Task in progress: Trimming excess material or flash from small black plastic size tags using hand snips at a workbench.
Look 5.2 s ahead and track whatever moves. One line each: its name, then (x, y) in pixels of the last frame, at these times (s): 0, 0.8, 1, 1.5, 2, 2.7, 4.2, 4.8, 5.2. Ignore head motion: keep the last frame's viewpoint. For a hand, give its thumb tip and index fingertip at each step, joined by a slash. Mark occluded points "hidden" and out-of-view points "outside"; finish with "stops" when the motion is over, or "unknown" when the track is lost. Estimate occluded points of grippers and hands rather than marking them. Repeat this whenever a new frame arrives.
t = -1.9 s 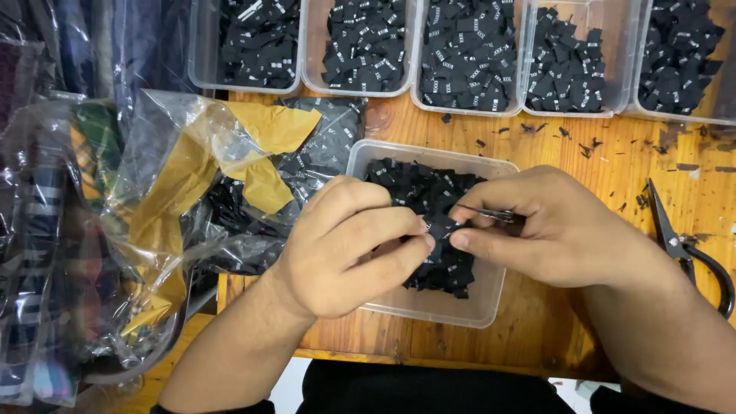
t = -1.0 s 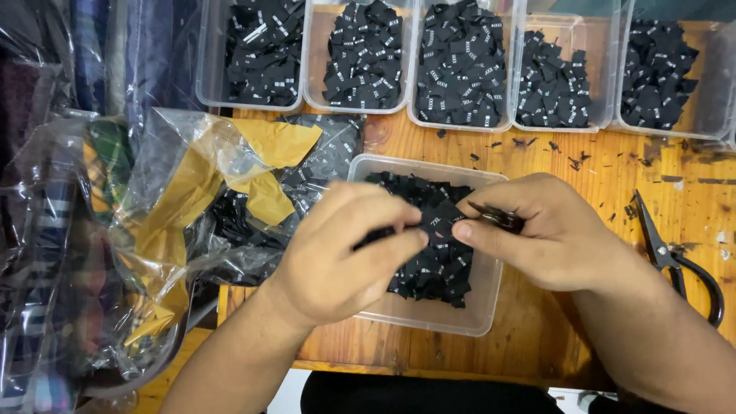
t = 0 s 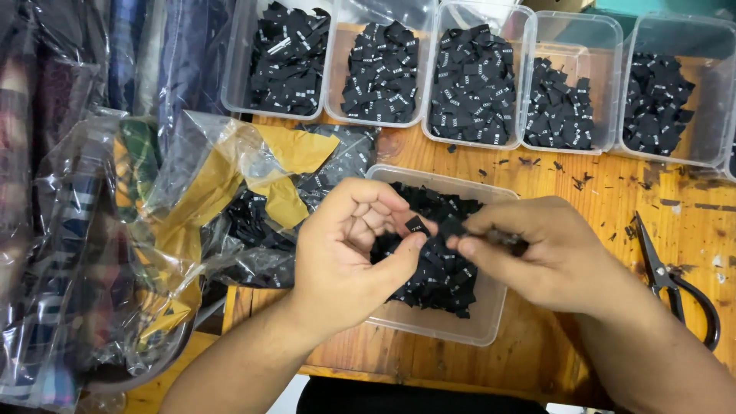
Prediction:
small black thread snips: (503, 240) (488, 246) (489, 245) (488, 245) (499, 210) (487, 234) (490, 241) (497, 226) (467, 236)
small black size tag: (417, 227) (446, 245) (449, 250) (451, 246) (428, 219) (441, 235) (445, 241) (433, 222) (425, 224)
left hand: (422, 234)/(405, 210) (441, 254)/(438, 221) (438, 251)/(437, 245) (453, 255)/(444, 250) (430, 238)/(426, 203) (433, 247)/(439, 223) (435, 249)/(443, 230) (425, 233)/(431, 211) (415, 230)/(416, 212)
right hand: (462, 248)/(462, 250) (457, 264)/(462, 265) (454, 261)/(471, 263) (449, 259)/(464, 264) (512, 203)/(462, 211) (476, 240)/(447, 225) (475, 245)/(447, 233) (484, 231)/(455, 210) (462, 242)/(448, 238)

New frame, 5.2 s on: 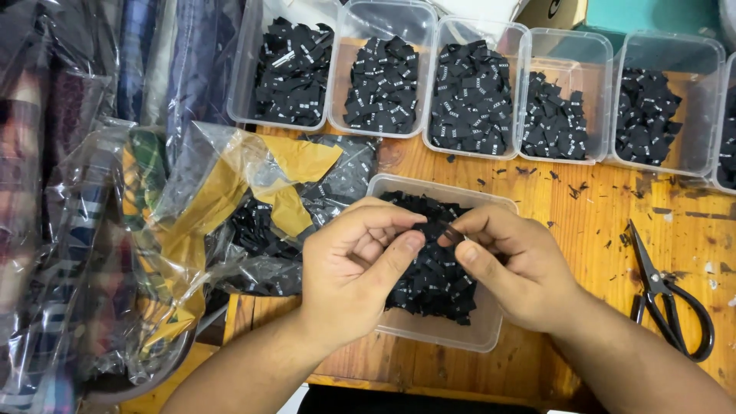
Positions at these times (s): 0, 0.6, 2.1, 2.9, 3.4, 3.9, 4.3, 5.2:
small black thread snips: (467, 243) (462, 244) (480, 242) (479, 243) (480, 243) (495, 229) (486, 242) (503, 226)
small black size tag: (428, 231) (427, 231) (431, 246) (433, 248) (433, 247) (433, 245) (443, 247) (455, 236)
left hand: (418, 237)/(419, 219) (418, 236)/(417, 223) (426, 254)/(433, 236) (426, 255)/(435, 240) (427, 255)/(436, 237) (426, 253)/(434, 236) (438, 260)/(437, 229) (441, 268)/(439, 234)
right hand: (462, 249)/(448, 245) (455, 252)/(444, 244) (467, 257)/(454, 239) (464, 256)/(453, 243) (464, 257)/(453, 242) (481, 238)/(467, 218) (450, 261)/(450, 253) (463, 241)/(466, 244)

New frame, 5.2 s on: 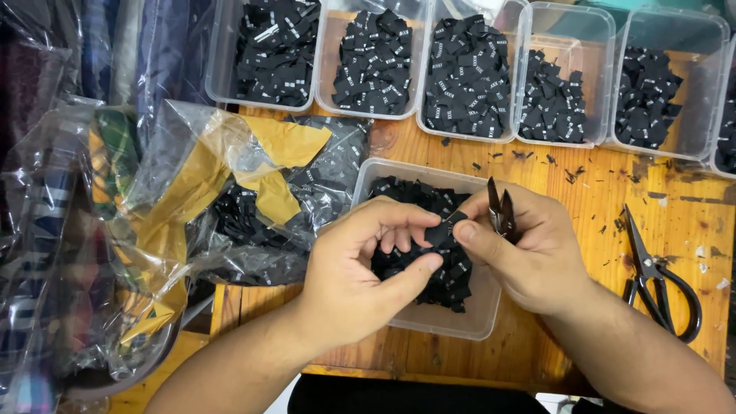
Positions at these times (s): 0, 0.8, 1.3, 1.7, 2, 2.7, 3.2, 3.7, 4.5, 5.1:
small black thread snips: (501, 213) outside outside (691, 194) (556, 236) (557, 245) (543, 244) (548, 280) (515, 259) (628, 218)
small black size tag: (452, 223) outside hidden hidden hidden hidden hidden hidden hidden hidden
small black size tag: hidden hidden hidden hidden hidden (461, 240) (436, 234) (444, 242) (463, 262) (550, 213)
left hand: (437, 257)/(436, 221) (465, 287)/(463, 276) (426, 220)/(434, 217) (396, 198)/(415, 200) (401, 213)/(421, 217) (453, 254)/(456, 254) (428, 234)/(433, 228) (438, 259)/(442, 221) (448, 282)/(456, 230) (446, 261)/(451, 245)
right hand: (460, 228)/(463, 231) outside outside unknown

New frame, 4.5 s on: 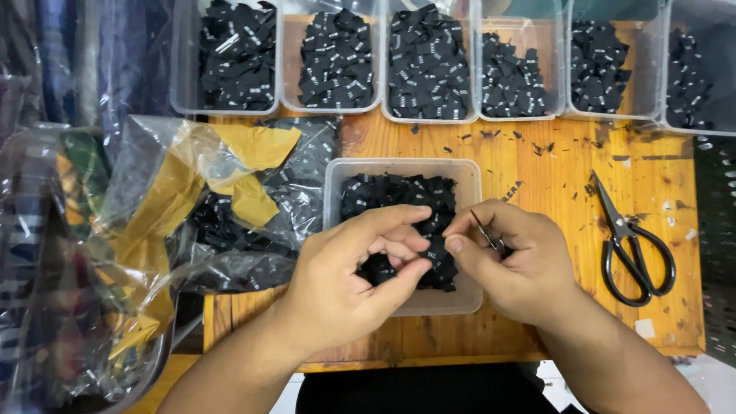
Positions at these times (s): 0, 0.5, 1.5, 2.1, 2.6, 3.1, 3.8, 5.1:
small black thread snips: (489, 236) (590, 184) (615, 183) (484, 233) (480, 234) (489, 268) (495, 259) (474, 259)
small black size tag: (438, 244) (519, 188) hidden hidden hidden hidden hidden hidden
small black size tag: hidden hidden hidden hidden hidden (425, 237) (447, 245) (429, 247)
left hand: (424, 264)/(424, 212) (418, 242)/(421, 227) (356, 193)/(369, 186) (383, 239)/(379, 251) (361, 235)/(373, 247) (402, 218)/(420, 228) (422, 227)/(419, 225) (421, 250)/(428, 246)
right hand: (454, 239)/(455, 242) (558, 169)/(564, 191) (549, 196)/(548, 149) (468, 237)/(453, 205) (468, 237)/(448, 209) (447, 278)/(448, 252) (460, 264)/(461, 253) (468, 273)/(444, 239)

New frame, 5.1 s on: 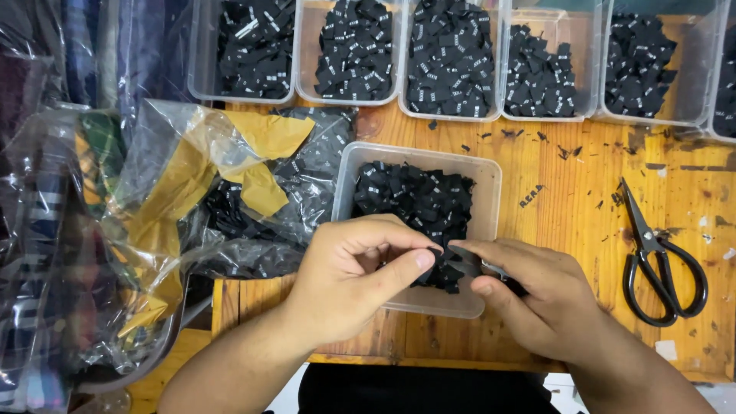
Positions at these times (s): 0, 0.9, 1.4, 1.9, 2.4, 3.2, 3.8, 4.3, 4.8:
small black thread snips: (485, 269) (473, 279) (501, 263) (503, 260) (501, 268) (692, 169) outside (624, 194) (520, 229)
small black size tag: (438, 255) (437, 272) (436, 253) (433, 260) (438, 256) (617, 154) hidden hidden hidden
left hand: (429, 257)/(437, 254) (436, 273)/(436, 281) (426, 261)/(430, 240) (418, 251)/(435, 247) (432, 261)/(437, 252) (410, 223)/(408, 210) (388, 202)/(392, 191) (350, 214)/(361, 215) (365, 229)/(385, 224)
right hand: (478, 284)/(455, 246) (467, 295)/(448, 257) (494, 273)/(472, 240) (498, 269)/(477, 232) (486, 283)/(490, 234) (649, 153)/(658, 155) outside (599, 167)/(594, 170) (492, 230)/(489, 188)

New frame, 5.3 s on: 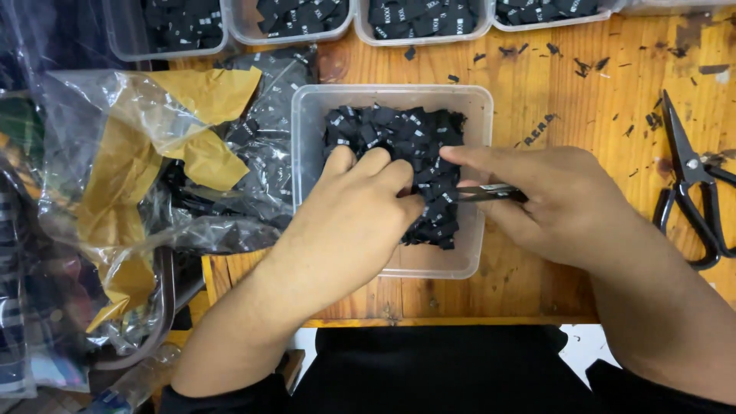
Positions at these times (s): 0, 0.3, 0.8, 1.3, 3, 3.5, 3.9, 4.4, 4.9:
small black thread snips: (489, 192) (502, 195) (512, 187) (510, 201) hidden (581, 147) (575, 152) (562, 156) (558, 154)
small black size tag: hidden (431, 210) (394, 199) (405, 207) hidden hidden hidden hidden hidden
left hand: (393, 209)/(397, 219) (420, 214)/(421, 218) (396, 208)/(389, 196) (397, 209)/(395, 205) (372, 226)/(380, 230) (373, 222)/(383, 223) (381, 206)/(376, 211) (374, 213)/(376, 176) (307, 165)/(329, 146)
right hand: (494, 194)/(454, 154) (479, 200)/(461, 152) (476, 188)/(462, 154) (462, 203)/(453, 168) (726, 36)/(702, 0) (535, 121)/(548, 81) (527, 126)/(538, 91) (516, 134)/(528, 98) (513, 133)/(521, 101)

